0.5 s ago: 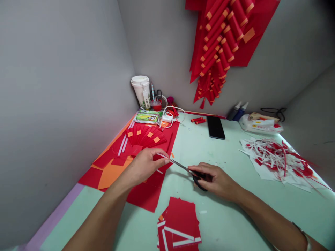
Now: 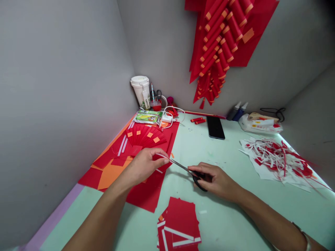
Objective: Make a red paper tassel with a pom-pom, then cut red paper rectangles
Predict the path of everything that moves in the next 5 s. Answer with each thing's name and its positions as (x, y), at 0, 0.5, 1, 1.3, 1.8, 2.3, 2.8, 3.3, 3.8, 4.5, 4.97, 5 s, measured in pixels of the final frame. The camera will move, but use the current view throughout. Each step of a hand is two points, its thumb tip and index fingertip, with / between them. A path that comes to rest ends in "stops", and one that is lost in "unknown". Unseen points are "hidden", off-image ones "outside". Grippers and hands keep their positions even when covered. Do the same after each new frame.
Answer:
black-handled scissors: (192, 173) (192, 173) (192, 174) (192, 174) (192, 174) (193, 173) (195, 171) (196, 159) (198, 158) (197, 156) (192, 168) (192, 167)
red paper rectangle with two white strips: (163, 164) (164, 164) (164, 164) (164, 164) (164, 164) (164, 165) (165, 163) (180, 175) (186, 180) (174, 150) (166, 147) (165, 147)
left hand: (169, 159)/(168, 163) (169, 159)/(169, 163) (169, 159)/(169, 163) (169, 160)/(169, 163) (170, 159)/(169, 163) (169, 159)/(169, 163) (168, 159)/(168, 162) (188, 170)/(187, 169) (197, 176)/(193, 177) (183, 157)/(184, 162) (174, 151)/(176, 156) (174, 151)/(176, 155)
right hand: (198, 182)/(186, 170) (199, 182)/(186, 170) (199, 182)/(186, 169) (199, 182)/(186, 170) (199, 182)/(186, 170) (200, 180)/(187, 169) (200, 178)/(189, 167) (202, 170)/(194, 154) (195, 177)/(195, 152) (208, 160)/(195, 153) (198, 171)/(188, 162) (198, 171)/(189, 162)

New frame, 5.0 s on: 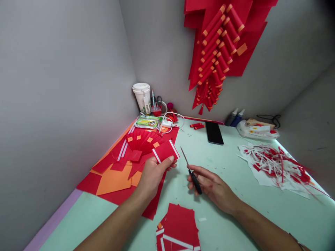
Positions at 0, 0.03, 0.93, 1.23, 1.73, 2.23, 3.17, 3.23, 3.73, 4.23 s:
black-handled scissors: (191, 174) (191, 173) (194, 175) (192, 177) (191, 177) (191, 177) (191, 177) (191, 177) (196, 169) (196, 170)
red paper rectangle with two white strips: (166, 152) (165, 152) (161, 153) (160, 152) (161, 153) (162, 153) (162, 154) (162, 154) (171, 159) (182, 172)
left hand: (174, 156)/(175, 161) (174, 156)/(175, 160) (174, 157)/(173, 157) (172, 156)/(172, 155) (174, 157)/(173, 155) (174, 158)/(173, 156) (175, 158)/(173, 156) (175, 157)/(173, 156) (180, 162)/(181, 162) (192, 176)/(192, 173)
right hand: (198, 177)/(188, 167) (198, 176)/(188, 167) (193, 183)/(188, 169) (194, 186)/(186, 171) (195, 186)/(186, 172) (194, 186)/(186, 172) (194, 185)/(186, 172) (194, 186)/(186, 172) (197, 175)/(192, 163) (197, 177)/(192, 162)

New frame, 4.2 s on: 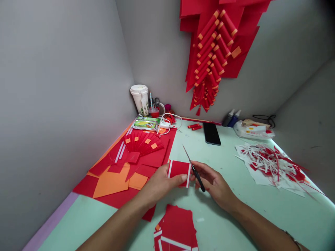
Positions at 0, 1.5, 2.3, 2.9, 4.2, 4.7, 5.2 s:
black-handled scissors: (194, 170) (194, 168) (190, 182) stops
red paper rectangle with two white strips: (180, 173) (183, 179) (164, 168) (164, 169) (165, 170) (167, 173) (168, 174)
left hand: (189, 177)/(189, 174) (191, 177)/(190, 176) (169, 165)/(165, 171) (170, 170)/(168, 172) (170, 168)/(169, 172) (173, 172)/(174, 174) (174, 173)/(174, 176)
right hand: (195, 177)/(190, 163) (192, 180)/(192, 160) (196, 190)/(185, 176) (196, 192)/(183, 177) (196, 190)/(184, 177) stops

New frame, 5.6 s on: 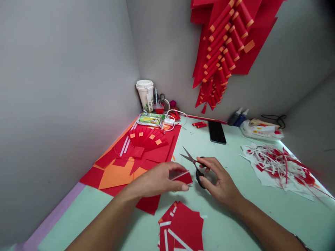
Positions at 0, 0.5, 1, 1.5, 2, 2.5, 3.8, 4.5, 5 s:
black-handled scissors: (196, 165) (193, 169) (193, 169) (203, 156) (203, 159) (202, 163) (212, 155) (210, 157) (202, 165)
red paper rectangle with two white strips: (183, 179) (186, 179) (186, 179) (189, 179) (189, 168) (187, 163) (198, 164) (197, 167) (179, 150)
left hand: (186, 184)/(187, 173) (180, 161)/(177, 167) (173, 151)/(167, 164) (189, 189)/(182, 173) (188, 168)/(188, 162) (184, 160)/(181, 162) (186, 163)/(181, 168) (194, 169)/(188, 174) (183, 158)/(181, 160)
right hand: (202, 177)/(196, 160) (199, 180)/(195, 164) (200, 179)/(195, 162) (204, 165)/(204, 153) (205, 168)/(203, 154) (202, 171)/(199, 158) (207, 162)/(207, 151) (206, 164)/(205, 152) (201, 171)/(196, 160)

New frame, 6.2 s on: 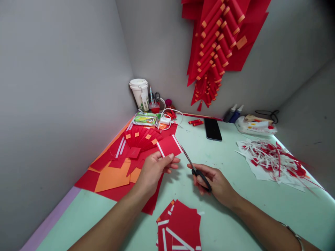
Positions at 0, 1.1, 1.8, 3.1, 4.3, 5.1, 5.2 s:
black-handled scissors: (195, 170) (194, 170) (197, 165) (200, 158) (212, 170) (220, 178) (222, 182)
red paper rectangle with two white strips: (169, 146) (169, 147) (170, 147) (192, 175) (197, 172) stops
red paper rectangle with one white strip: hidden hidden hidden hidden (187, 204) (207, 193) (208, 192)
left hand: (176, 153)/(175, 158) (176, 154)/(175, 158) (175, 154)/(175, 159) (197, 185)/(200, 182) (191, 192)/(188, 193) (202, 192)/(197, 190) (202, 192)/(198, 189)
right hand: (195, 175)/(187, 166) (195, 176)/(187, 167) (195, 171)/(190, 162) (197, 171)/(196, 152) (208, 187)/(209, 164) (211, 196)/(212, 167) (212, 196)/(212, 169)

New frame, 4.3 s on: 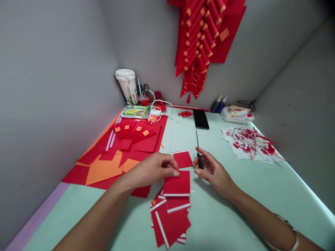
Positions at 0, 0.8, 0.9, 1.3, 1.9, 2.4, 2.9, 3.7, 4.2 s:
black-handled scissors: (199, 153) (206, 159) (208, 163) (209, 161) (207, 163) (209, 160) (206, 162) (207, 158) (208, 155)
red paper rectangle with one white strip: (177, 183) (195, 173) (195, 172) (193, 168) (190, 169) (191, 168) (189, 164) (188, 161) (191, 156)
left hand: (180, 172)/(178, 175) (190, 171)/(186, 171) (190, 171)/(187, 170) (194, 171)/(193, 172) (189, 165)/(186, 168) (190, 164)/(187, 163) (186, 161)/(182, 161) (177, 149)/(176, 158) (189, 165)/(183, 168)
right hand: (196, 168)/(197, 149) (199, 176)/(199, 151) (199, 175)/(199, 153) (198, 171)/(199, 152) (198, 171)/(196, 156) (201, 168)/(199, 156) (198, 168)/(195, 158) (199, 167)/(196, 156) (201, 163)/(198, 152)

